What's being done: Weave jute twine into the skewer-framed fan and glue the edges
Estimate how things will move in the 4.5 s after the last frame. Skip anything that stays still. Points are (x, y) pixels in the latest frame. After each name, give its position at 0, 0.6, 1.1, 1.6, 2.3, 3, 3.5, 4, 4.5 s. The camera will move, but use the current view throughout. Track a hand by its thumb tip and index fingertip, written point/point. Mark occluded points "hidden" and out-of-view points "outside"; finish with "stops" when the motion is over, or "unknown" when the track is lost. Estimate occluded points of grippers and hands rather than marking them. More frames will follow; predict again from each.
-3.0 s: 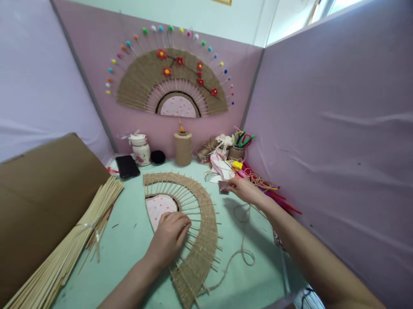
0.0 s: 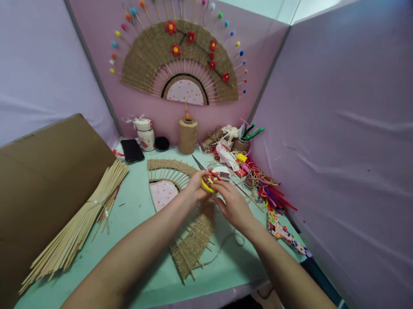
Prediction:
jute-woven skewer fan: (184, 199) (184, 199) (184, 199) (184, 199) (184, 199) (184, 199) (184, 199) (191, 210) (190, 209)
red and yellow scissors: (206, 179) (187, 190) (182, 191) (182, 188) (179, 185) (181, 220) outside outside outside
translucent hot glue stick: hidden hidden (215, 154) (267, 93) (238, 121) stops
right hand: (218, 191)/(210, 183) (220, 178)/(218, 181) (215, 130)/(213, 138) (260, 90)/(257, 92) (255, 108)/(257, 107) (193, 217)/(192, 202) (245, 308)/(248, 287) outside outside

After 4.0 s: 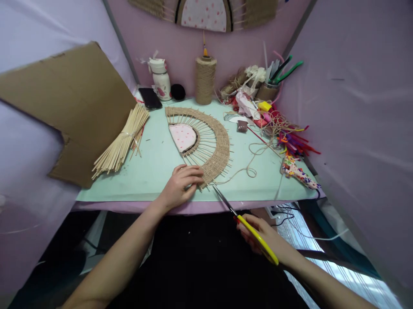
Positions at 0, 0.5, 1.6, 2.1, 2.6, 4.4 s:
red and yellow scissors: (244, 223) (238, 220) (228, 215) (228, 214) (255, 170) hidden
left hand: (196, 185)/(206, 184) (194, 188)/(208, 185) (193, 185)/(207, 186) (195, 186)/(207, 186) (191, 185)/(205, 181) (189, 179)/(202, 176)
right hand: (232, 227)/(242, 232) (230, 222)/(237, 226) (224, 215)/(238, 222) (224, 214)/(236, 222) (252, 177)/(261, 179) unknown

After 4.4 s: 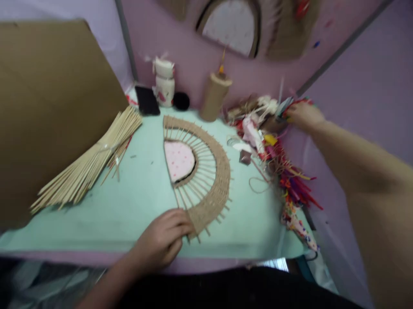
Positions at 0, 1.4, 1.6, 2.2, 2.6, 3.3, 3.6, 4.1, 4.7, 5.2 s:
jute-woven skewer fan: (203, 167) (204, 178) (203, 178) (203, 178) (204, 180) (204, 181) stops
left hand: (179, 235)/(198, 234) (185, 243)/(199, 244) (186, 243)/(199, 243) (186, 248)/(201, 245) (187, 248)/(202, 246) (184, 248)/(201, 244) (186, 250)/(201, 246) (182, 248)/(201, 242) (177, 215)/(198, 200) (180, 226)/(201, 210)

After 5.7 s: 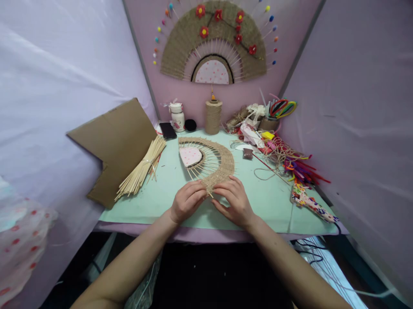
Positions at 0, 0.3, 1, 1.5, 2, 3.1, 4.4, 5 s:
jute-woven skewer fan: (210, 160) (210, 157) (197, 137) (206, 117) (210, 116) (211, 115) (214, 112) (206, 80)
left hand: (207, 195)/(209, 194) (205, 192)/(207, 190) (194, 145)/(197, 142) (206, 99)/(206, 100) (210, 100)/(211, 100) (212, 103)/(210, 92) (207, 105)/(208, 107) (178, 66)/(176, 74)
right hand: (213, 197)/(212, 192) (212, 190)/(209, 190) (202, 141)/(199, 144) (210, 102)/(210, 106) (218, 101)/(225, 93) (217, 106)/(230, 89) (225, 77)/(238, 31) (247, 81)/(282, 36)

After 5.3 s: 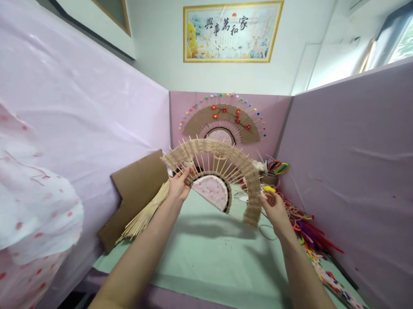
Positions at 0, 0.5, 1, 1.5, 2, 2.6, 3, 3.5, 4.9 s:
jute-woven skewer fan: (218, 169) (231, 211) (229, 236) (224, 236) stops
left hand: (189, 167)/(188, 168) (199, 205)/(196, 196) (197, 223)/(196, 221) (186, 212)/(184, 203) (189, 217)/(187, 206) (169, 215)/(177, 198) (173, 211)/(180, 197) (178, 207)/(183, 199) (178, 197)/(176, 198)
right hand: (258, 194)/(267, 189) (266, 225)/(268, 226) (257, 249)/(258, 233) (233, 244)/(234, 220) (220, 238)/(221, 219) stops

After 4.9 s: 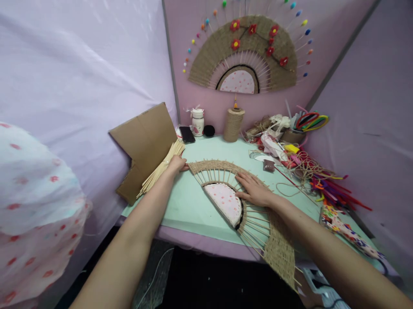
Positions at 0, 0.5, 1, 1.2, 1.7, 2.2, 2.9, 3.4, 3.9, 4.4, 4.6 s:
jute-woven skewer fan: (239, 192) (239, 192) (238, 193) (238, 193) (236, 171) (244, 122) (251, 189) (246, 189) stops

